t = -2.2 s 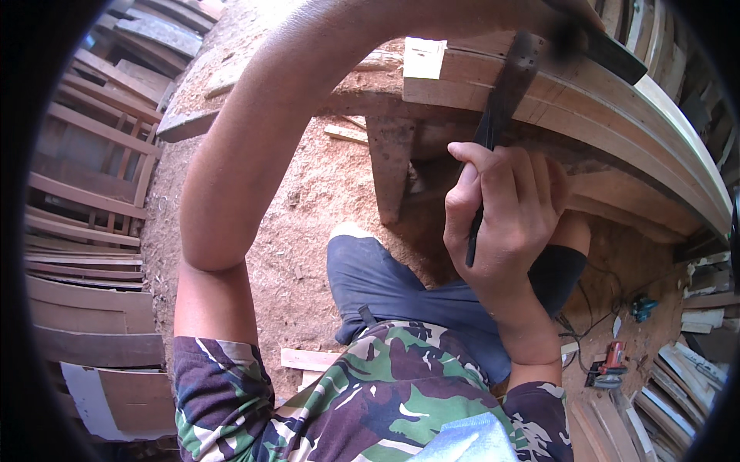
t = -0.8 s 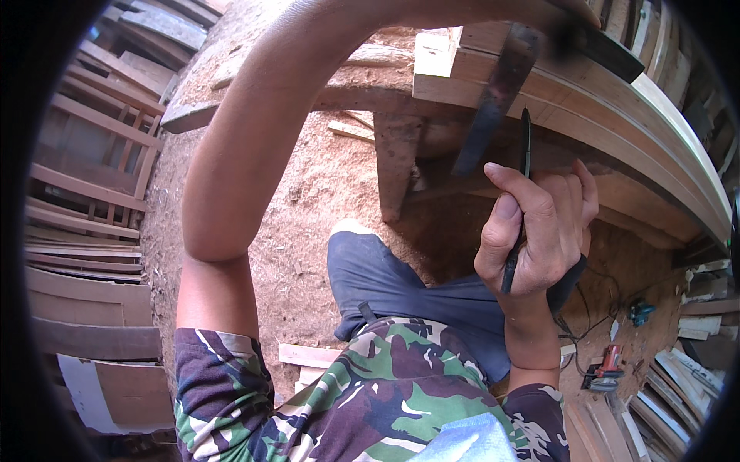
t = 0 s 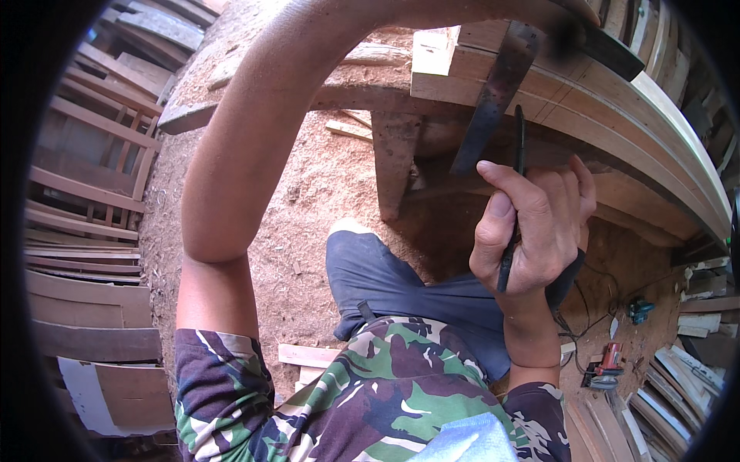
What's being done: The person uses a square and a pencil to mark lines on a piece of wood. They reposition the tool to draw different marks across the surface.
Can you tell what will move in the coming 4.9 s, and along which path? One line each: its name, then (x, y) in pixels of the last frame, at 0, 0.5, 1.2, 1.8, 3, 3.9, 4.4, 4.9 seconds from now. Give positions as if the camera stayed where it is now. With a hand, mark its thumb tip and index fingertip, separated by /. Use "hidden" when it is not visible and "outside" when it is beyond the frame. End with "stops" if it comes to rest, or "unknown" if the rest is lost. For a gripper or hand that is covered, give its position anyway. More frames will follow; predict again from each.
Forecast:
metal try square: (512, 62) (517, 53) (511, 55) (514, 55) (589, 261) hidden (731, 213) (715, 220)
black pencil: (515, 196) (501, 132) (475, 186) (477, 164) (574, 230) hidden hidden (721, 268)
left hand: (581, 31)/(599, 23) (572, 24)/(576, 17) (558, 25)/(585, 26) (557, 30)/(583, 21) (596, 268)/(641, 255) (590, 96)/(572, 75) (723, 195)/(718, 195) (712, 198)/(708, 189)
right hand: (505, 190)/(487, 163) (468, 132)/(468, 95) (465, 168)/(454, 145) (454, 160)/(452, 137) (546, 258)/(567, 231) unknown

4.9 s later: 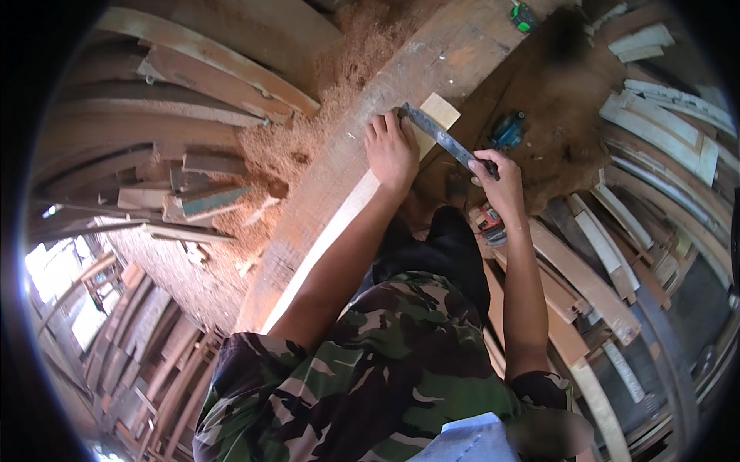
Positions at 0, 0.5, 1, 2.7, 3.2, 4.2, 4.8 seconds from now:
black pencil: (489, 169) (522, 155) (540, 148) (474, 102) (484, 129) (499, 122) (467, 115)
left hand: (406, 121)/(395, 110) (404, 113)/(392, 101) (411, 109)/(395, 100) stops
right hand: (470, 162)/(473, 156) (507, 146)/(503, 137) (527, 138)/(517, 127) (463, 105)/(461, 98) (477, 127)/(473, 122) (490, 123)/(486, 116) (461, 117)/(455, 111)

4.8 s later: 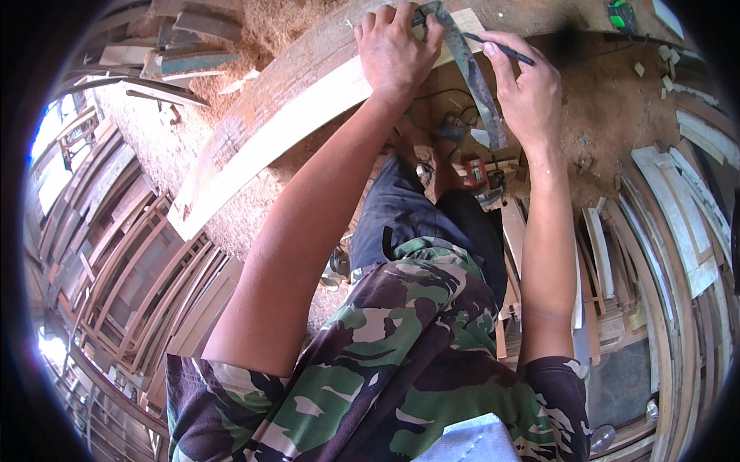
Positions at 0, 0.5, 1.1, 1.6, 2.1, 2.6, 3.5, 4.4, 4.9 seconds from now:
metal try square: (462, 54) (451, 61) (434, 63) (436, 65) (437, 63) (437, 64) (433, 67) (427, 58) (481, 35)
black pencil: (498, 49) (542, 83) (531, 87) (502, 75) (472, 66) (485, 81) (483, 71) (471, 109) (508, 105)
left hand: (433, 21)/(415, 8) (418, 24)/(400, 18) (403, 28)/(387, 22) (403, 29)/(387, 22) (405, 29)/(388, 22) (407, 31)/(388, 23) (402, 29)/(385, 24) (402, 31)/(386, 23) (270, 141)/(239, 153)
right hand: (490, 46)/(486, 37) (528, 73)/(530, 74) (518, 79)/(518, 74) (488, 69)/(490, 65) (461, 64)/(459, 52) (472, 76)/(473, 72) (470, 68)/(467, 58) (447, 103)/(457, 89) (494, 99)/(505, 93)

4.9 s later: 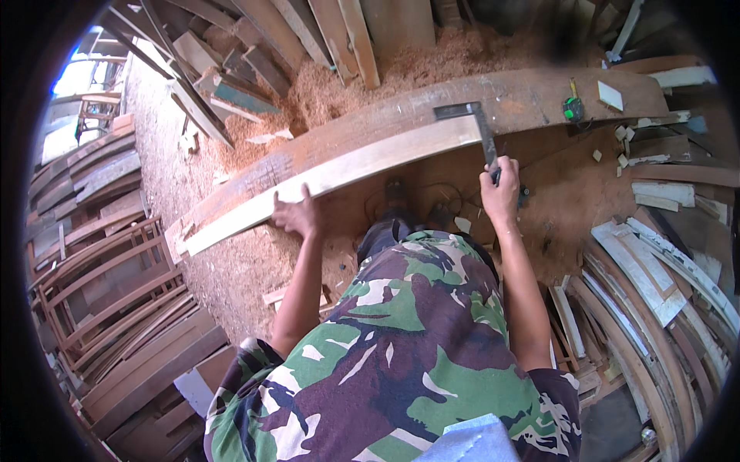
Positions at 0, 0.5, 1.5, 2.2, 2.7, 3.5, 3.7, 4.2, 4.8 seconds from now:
metal try square: (483, 129) (492, 96) (491, 107) (444, 146) (445, 146) stops
black pencil: (496, 176) (499, 133) (497, 147) (490, 178) (482, 152) (469, 151) (468, 150) (474, 154) (473, 147)
long pale wooden plank: (335, 173) (337, 180) (339, 186) (371, 180) stops
left hand: (308, 185)/(276, 187) (304, 214)/(303, 183) (285, 189)/(282, 190) (423, 144)/(416, 130) (427, 149)/(426, 126) (430, 147)/(427, 125) (430, 146)/(426, 125) (428, 145)/(426, 127) (428, 146)/(430, 122)
right hand: (487, 172)/(495, 167) (485, 132)/(493, 135) (482, 148)/(491, 151) (468, 186)/(479, 168) (480, 152)/(480, 143) (463, 154)/(462, 142) (462, 153)/(460, 142) (468, 154)/(466, 145) (466, 148)/(466, 139)

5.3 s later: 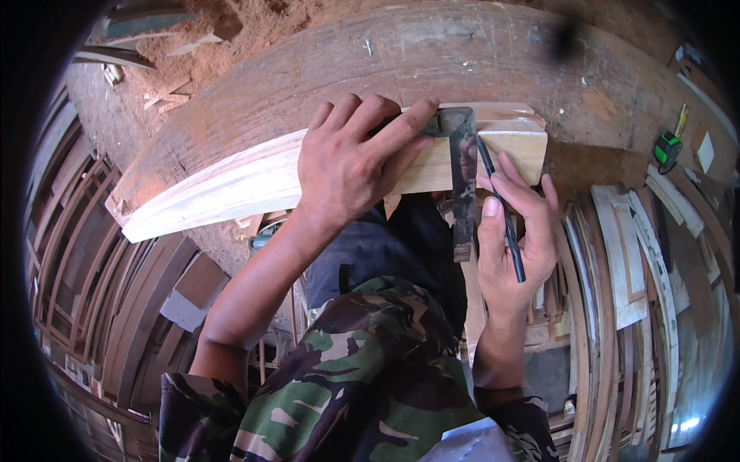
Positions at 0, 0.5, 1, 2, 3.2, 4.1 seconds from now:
metal try square: (464, 162) (462, 162) (498, 161) (499, 161) (511, 162) (522, 152)
black pencil: (502, 208) (513, 229) (542, 217) (542, 226) (547, 207) (527, 239)
left hand: (418, 143)/(433, 99) (417, 139)/(430, 98) (453, 134)/(470, 96) (453, 132)/(468, 94) (476, 130)/(484, 95) (388, 109)/(346, 66)
right hand: (486, 200)/(493, 185) (500, 213)/(505, 202) (529, 205)/(538, 189) (532, 207)/(536, 198) (535, 199)/(543, 180) (522, 218)/(517, 218)

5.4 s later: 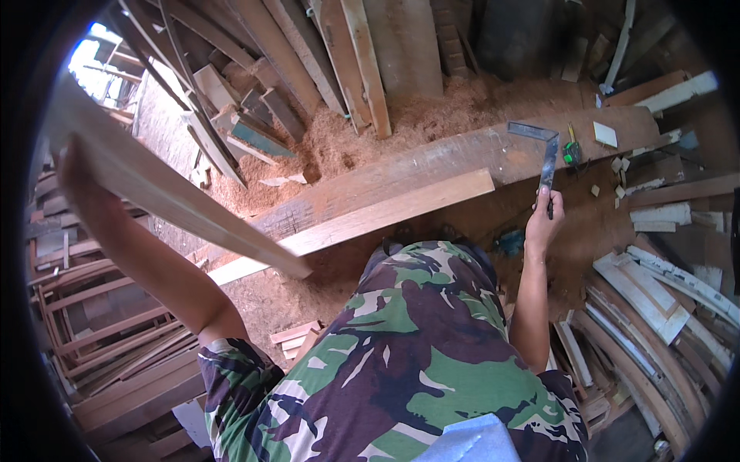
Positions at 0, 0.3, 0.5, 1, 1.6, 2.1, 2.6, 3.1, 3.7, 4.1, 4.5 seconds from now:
metal try square: (549, 154) (563, 192) (563, 215) (494, 191) (462, 187) (468, 196) stops
black pencil: (549, 206) (549, 239) (546, 260) (501, 235) (484, 225) (538, 229) (535, 216) (497, 194) (508, 201) (515, 200) (514, 199)
long pale wooden plank: (145, 179) (371, 154) (365, 216) (371, 213) (387, 207) stops
left hand: (94, 145)/(95, 127) (343, 191)/(357, 159) (350, 236)/(370, 211) (364, 227)/(371, 196) (448, 172)/(439, 163) (447, 170)/(441, 159) (449, 170)/(442, 158) (462, 179)/(441, 163) (463, 180)/(442, 161) stops
right hand: (545, 187)/(539, 195) (550, 221)/(543, 225) (546, 242)/(539, 246) (495, 219)/(493, 227) (474, 212)/(475, 211) (531, 217)/(528, 210) (528, 204)/(524, 195) (490, 192)/(492, 186) (501, 197)/(503, 196) (508, 197)/(512, 194) (507, 197)/(510, 194)

